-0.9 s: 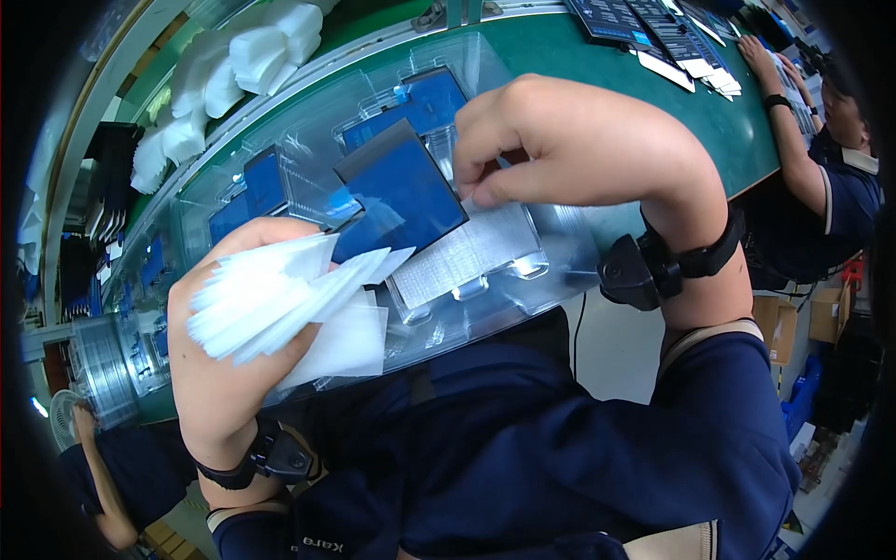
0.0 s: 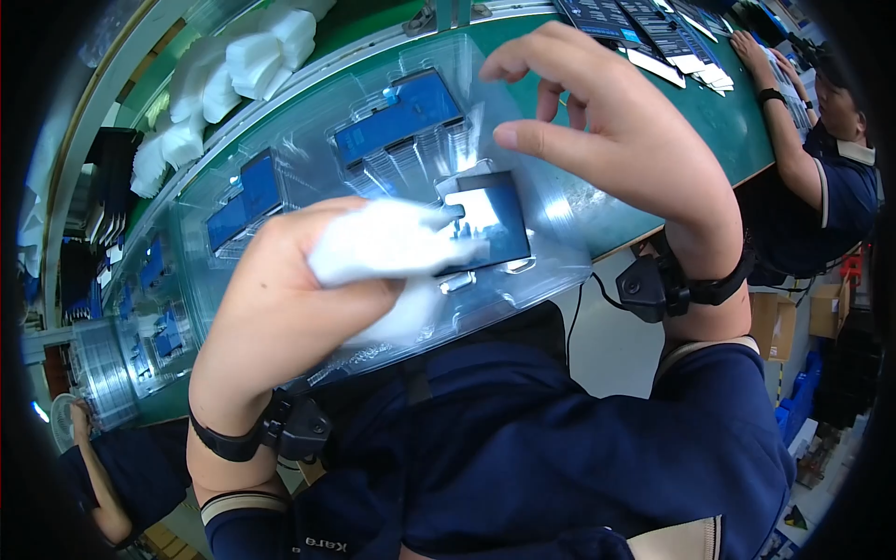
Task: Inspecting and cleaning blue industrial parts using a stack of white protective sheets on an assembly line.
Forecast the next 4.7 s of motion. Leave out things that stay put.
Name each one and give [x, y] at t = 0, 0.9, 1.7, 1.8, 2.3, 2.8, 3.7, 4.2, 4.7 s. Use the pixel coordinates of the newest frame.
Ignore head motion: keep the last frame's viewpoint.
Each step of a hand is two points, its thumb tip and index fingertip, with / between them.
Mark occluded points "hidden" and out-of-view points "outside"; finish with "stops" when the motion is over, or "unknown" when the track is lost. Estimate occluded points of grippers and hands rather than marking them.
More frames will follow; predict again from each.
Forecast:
stack of white protective sheets: [385, 249] [273, 237] [265, 147] [305, 144] [383, 201] [371, 162] [336, 153] [227, 131] [241, 130]
blue phone screen panel: [479, 224] [442, 246] [451, 244] stops
blue phone screen panel: [399, 120] [399, 120] [399, 120] [399, 120] [399, 120] [399, 120] [416, 95] [322, 66] [340, 75]
single white protective sheet: hidden hidden [390, 72] [420, 70] [408, 38] [365, 50] [360, 66] [395, 117] [402, 115]
left hand: [389, 293]/[414, 242] [301, 261]/[318, 198] [298, 148]/[304, 127] [329, 171]/[341, 145] [358, 222]/[374, 193] [363, 180]/[372, 146] [354, 167]/[350, 135] [247, 139]/[247, 94] [270, 140]/[268, 103]
right hand: [522, 135]/[503, 76] [518, 243]/[497, 226] [447, 55]/[450, 55] [461, 59]/[464, 55] [445, 31]/[448, 31] [394, 23]/[404, 31] [414, 43]/[418, 41] [424, 87]/[418, 77] [408, 83]/[406, 78]

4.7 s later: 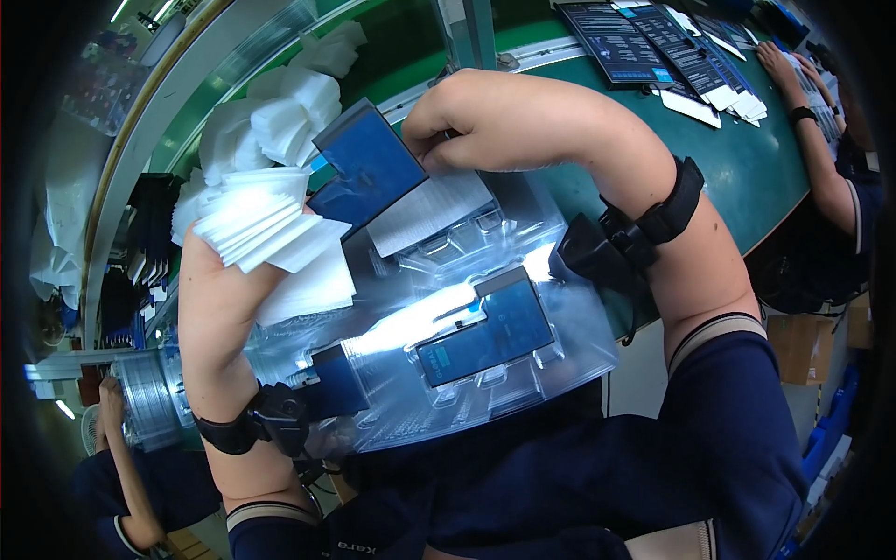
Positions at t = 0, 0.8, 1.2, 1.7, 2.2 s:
stack of white protective sheets: [273, 231] [272, 227] [304, 181] [345, 243] [347, 312]
blue phone screen panel: [364, 171] [367, 174] [398, 166] [443, 199] [421, 214]
left hand: [304, 242]/[296, 200] [307, 243]/[295, 198] [330, 208]/[339, 168] [355, 269]/[378, 217] [373, 326]/[367, 281]
right hand: [436, 165]/[435, 157] [450, 177]/[418, 158] [472, 111]/[435, 71] [458, 127]/[443, 99] [475, 188]/[423, 168]

